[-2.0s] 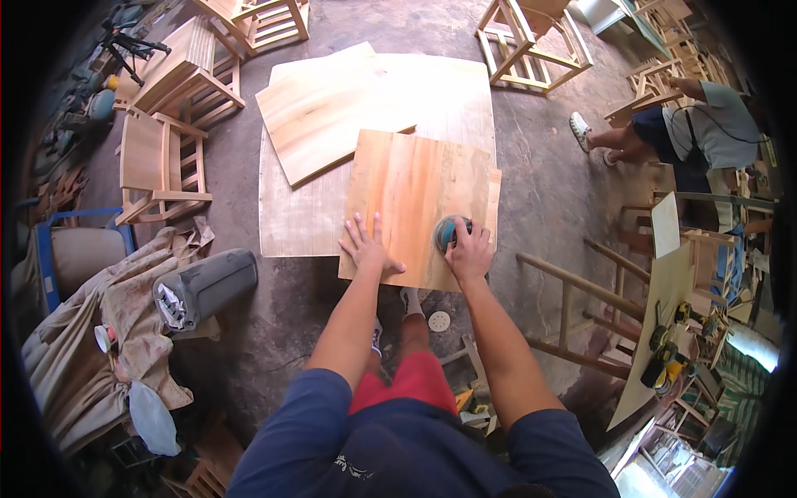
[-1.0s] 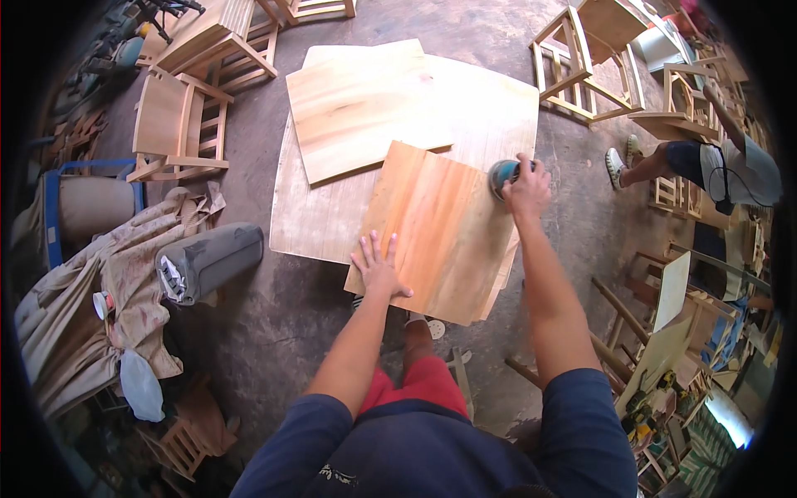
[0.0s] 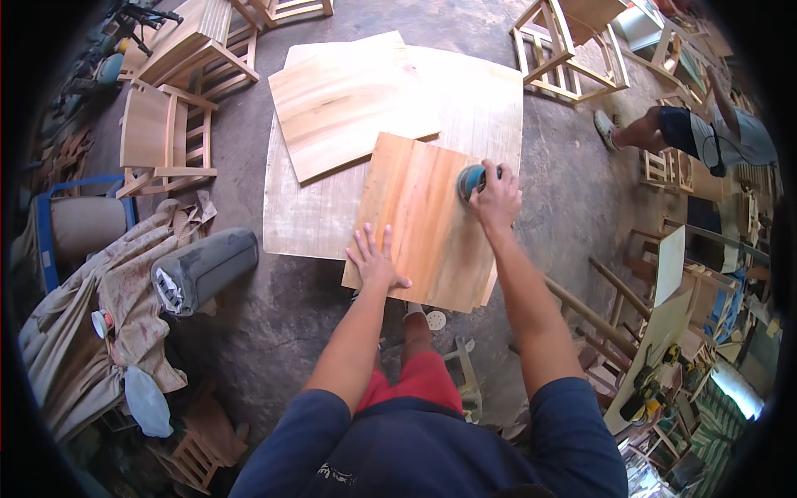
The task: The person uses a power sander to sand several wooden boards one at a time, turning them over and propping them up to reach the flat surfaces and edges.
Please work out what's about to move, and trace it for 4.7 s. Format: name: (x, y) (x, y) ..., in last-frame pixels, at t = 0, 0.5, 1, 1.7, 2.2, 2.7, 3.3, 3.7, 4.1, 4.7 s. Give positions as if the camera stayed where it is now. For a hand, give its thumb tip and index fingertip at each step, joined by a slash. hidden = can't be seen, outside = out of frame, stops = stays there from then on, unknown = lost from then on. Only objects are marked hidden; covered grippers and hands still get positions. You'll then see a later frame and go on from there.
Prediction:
teal and black power sander: (476, 183) (449, 280) (436, 293) (458, 186) (464, 152) (440, 241) (422, 298) (438, 229) (447, 163) (435, 192)
right hand: (481, 189)/(485, 164) (447, 293)/(455, 272) (436, 304)/(439, 285) (464, 194)/(463, 168) (470, 157)/(468, 131) (445, 252)/(443, 229) (425, 312)/(421, 293) (442, 240)/(437, 218) (455, 168)/(448, 146) (443, 198)/(439, 173)

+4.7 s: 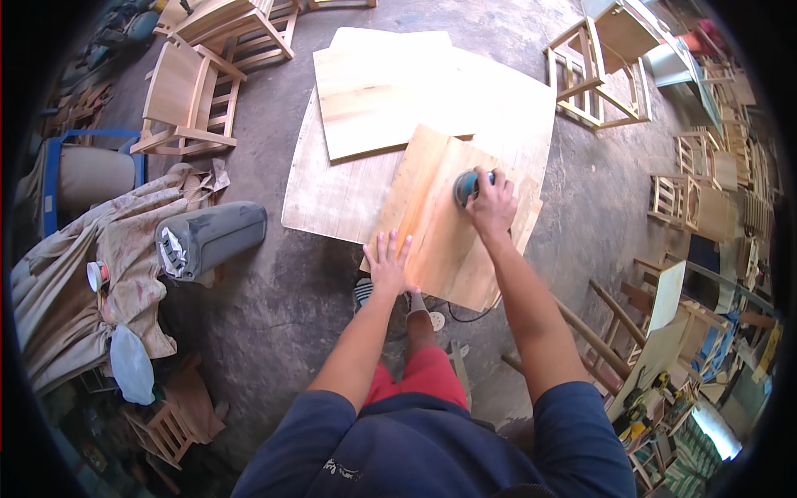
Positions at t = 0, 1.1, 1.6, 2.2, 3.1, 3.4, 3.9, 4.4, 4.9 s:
teal and black power sander: (471, 188) (430, 283) (449, 215) (471, 147) (444, 225) (423, 273) (433, 241) (470, 162) (472, 157)
left hand: (418, 293)/(407, 236) (432, 291)/(432, 259) (449, 219)/(449, 197) (472, 164)/(465, 140) (441, 233)/(445, 205) (418, 287)/(424, 250) (428, 253)/(429, 218) (464, 181)/(463, 149) (466, 177)/(464, 143)
right hand: (477, 195)/(478, 170) (422, 299)/(444, 272) (450, 232)/(464, 202) (478, 162)/(489, 139) (441, 241)/(462, 213) (412, 293)/(439, 265) (426, 261)/(448, 230) (473, 174)/(487, 148) (476, 168)/(490, 144)

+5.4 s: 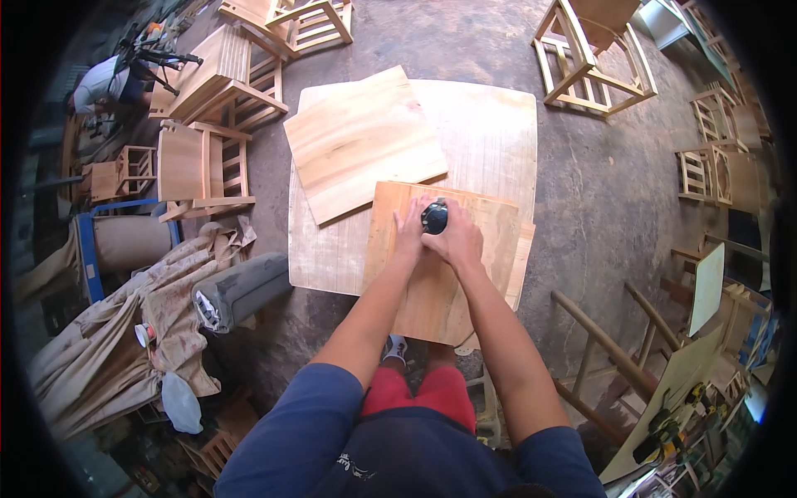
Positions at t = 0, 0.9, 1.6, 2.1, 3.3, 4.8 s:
teal and black power sander: (435, 217) (394, 317) (406, 294) (421, 215) (393, 292) (404, 190)
left hand: (441, 227)/(434, 199) (402, 330)/(397, 294) (407, 299)/(405, 272) (426, 230)/(418, 200) (396, 298)/(389, 270) (416, 213)/(398, 177)
right hand: (428, 237)/(445, 204) (375, 350)/(394, 316) (385, 325)/(404, 294) (407, 239)/(421, 208) (377, 318)/(389, 285) (397, 210)/(410, 181)

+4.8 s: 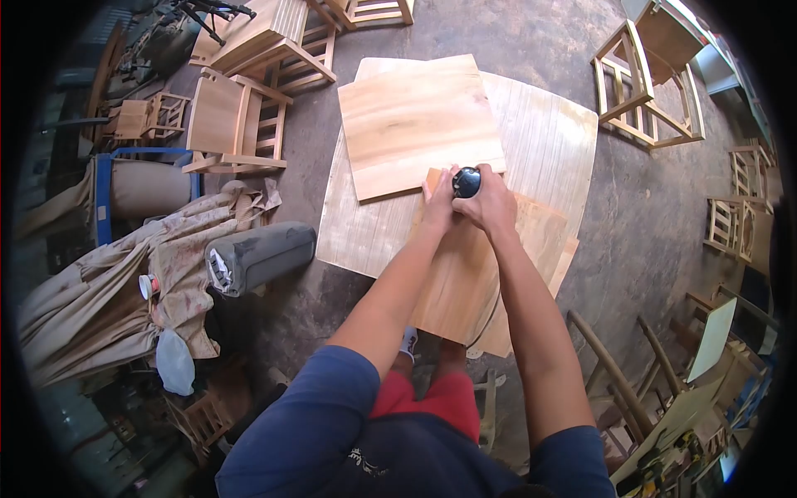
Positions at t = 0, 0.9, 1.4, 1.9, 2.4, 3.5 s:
teal and black power sander: (466, 182) (411, 321) (419, 301) (448, 218) (454, 178) (412, 311)
left hand: (469, 208)/(458, 167) (415, 329)/(408, 296) (423, 311)/(416, 278) (456, 238)/(447, 202) (459, 211)/(445, 169) (405, 324)/(376, 293)
right hand: (460, 202)/(477, 174) (398, 343)/(414, 316) (406, 327)/(424, 295) (441, 241)/(454, 208) (448, 204)/(465, 172) (418, 328)/(402, 308)

